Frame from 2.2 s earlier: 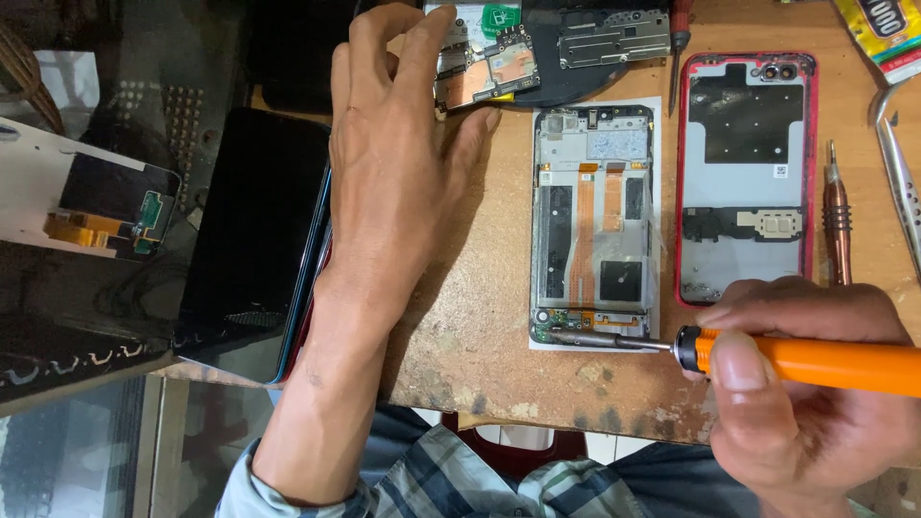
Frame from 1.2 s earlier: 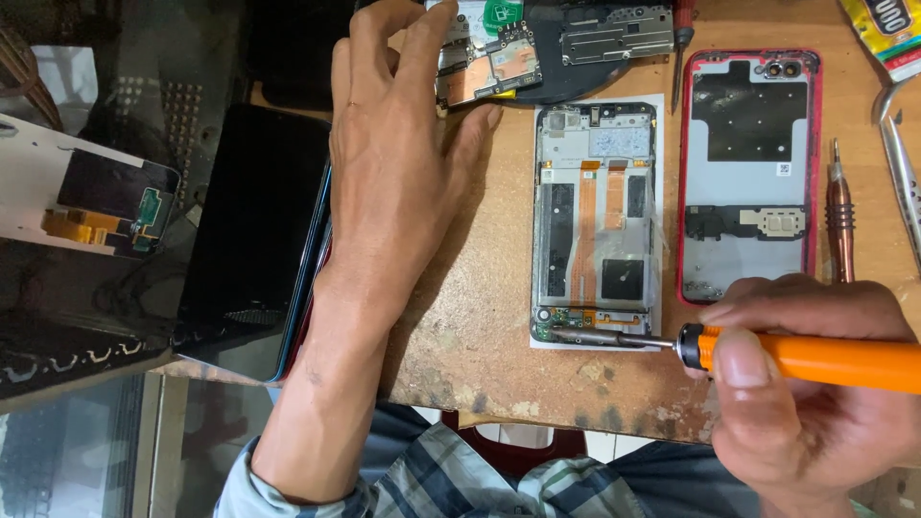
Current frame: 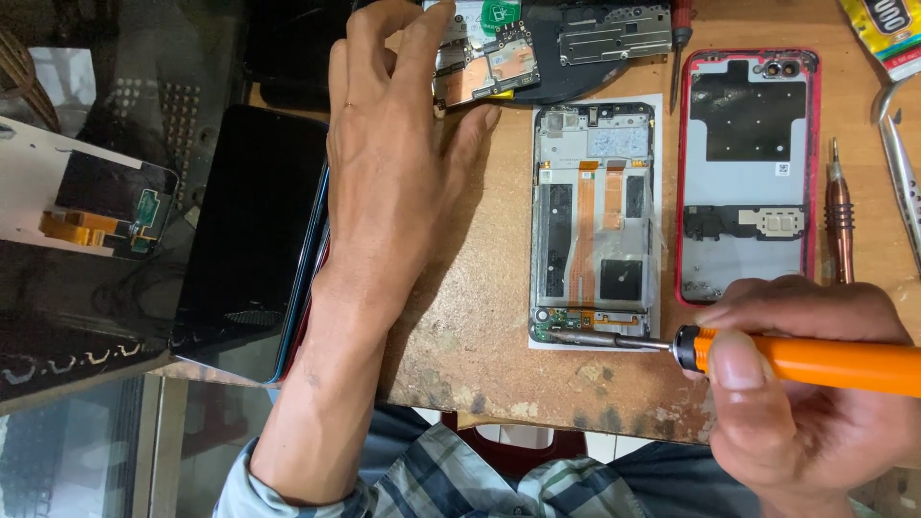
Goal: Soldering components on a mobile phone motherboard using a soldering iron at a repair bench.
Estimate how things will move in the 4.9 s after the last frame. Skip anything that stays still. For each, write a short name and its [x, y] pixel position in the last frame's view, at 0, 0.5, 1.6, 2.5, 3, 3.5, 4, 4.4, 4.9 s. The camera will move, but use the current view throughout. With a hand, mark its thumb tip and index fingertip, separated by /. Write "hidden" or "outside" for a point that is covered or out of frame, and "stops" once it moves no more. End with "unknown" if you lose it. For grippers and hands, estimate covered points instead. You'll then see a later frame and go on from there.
orange-handled soldering iron: [784, 358] [782, 360] [876, 374] [877, 378] [858, 383] [852, 382] [858, 385] [874, 358] outside
phone motherboard with copper shielding: [484, 68] [482, 70] [487, 66] [491, 66] [491, 66] [487, 65] [487, 67] [491, 65] [469, 53]
left hand: [483, 110]/[448, 9] [482, 110]/[448, 10] [484, 112]/[447, 11] [488, 108]/[455, 15] [489, 105]/[458, 15] [487, 107]/[456, 15] [485, 109]/[456, 16] [487, 104]/[458, 13] [473, 91]/outside
right hand: [731, 340]/[727, 312] [731, 344]/[731, 313] [832, 347]/[823, 321] [825, 344]/[839, 332] [806, 343]/[792, 330] [815, 348]/[786, 335] [814, 351]/[793, 336] [906, 347]/[877, 327] outside/[905, 298]

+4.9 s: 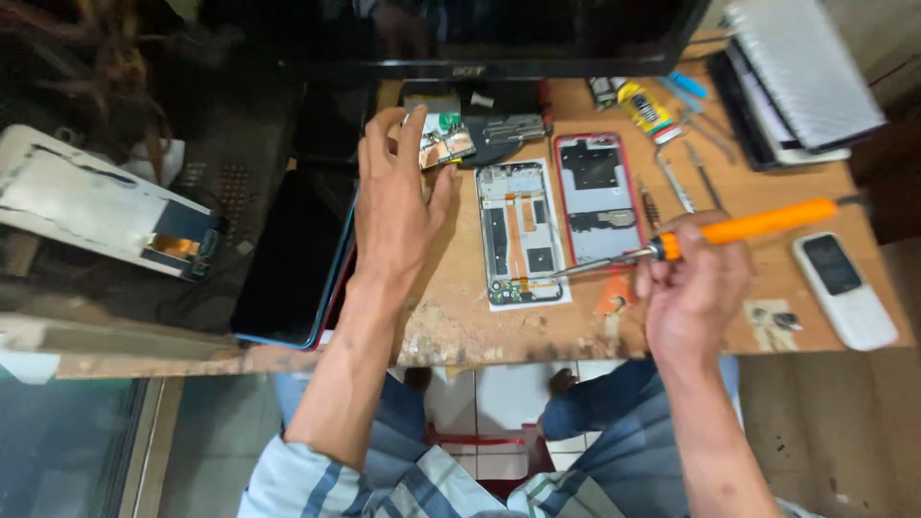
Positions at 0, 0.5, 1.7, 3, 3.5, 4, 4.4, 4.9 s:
orange-handled soldering iron: [698, 239] [691, 245] [713, 256] [734, 257] [727, 261] [723, 250] [763, 186] outside
phone motherboard with copper shielding: [443, 145] [440, 161] [447, 151] [456, 146] [449, 154] [467, 150] [493, 165] [487, 171]
left hand: [446, 165]/[421, 111] [449, 174]/[432, 123] [460, 172]/[438, 122] [466, 172]/[436, 128] [446, 173]/[432, 127] [464, 170]/[442, 118] [488, 189]/[473, 136] [486, 192]/[473, 136]
right hand: [684, 231]/[675, 237] [675, 240]/[661, 247] [704, 242]/[682, 244] [719, 251]/[705, 252] [722, 255]/[710, 260] [714, 239]/[690, 242] [735, 185]/[738, 200] outside

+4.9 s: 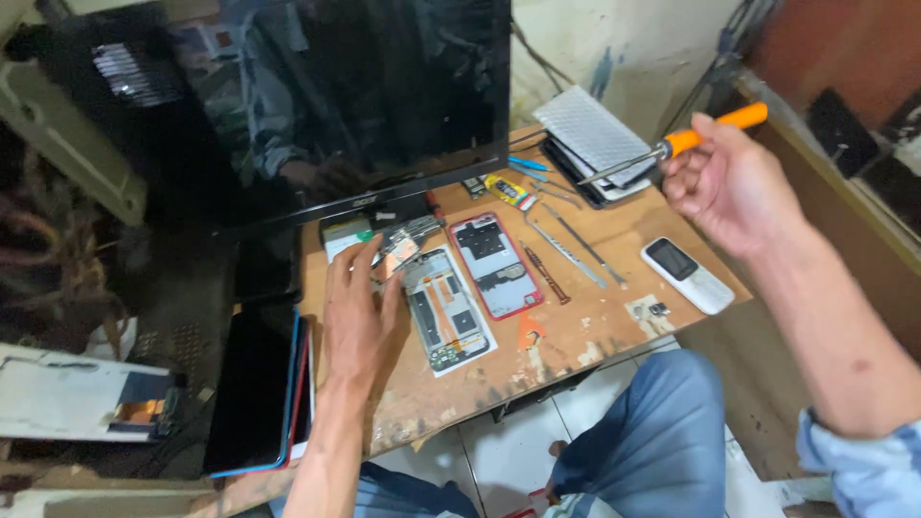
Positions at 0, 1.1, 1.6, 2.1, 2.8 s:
orange-handled soldering iron: [676, 144] [682, 181] [757, 162] [651, 217] [648, 229]
right hand: [694, 119]/[676, 147] [744, 175]/[688, 171] [743, 176]/[736, 150] [660, 231]/[639, 209] [676, 227]/[628, 214]

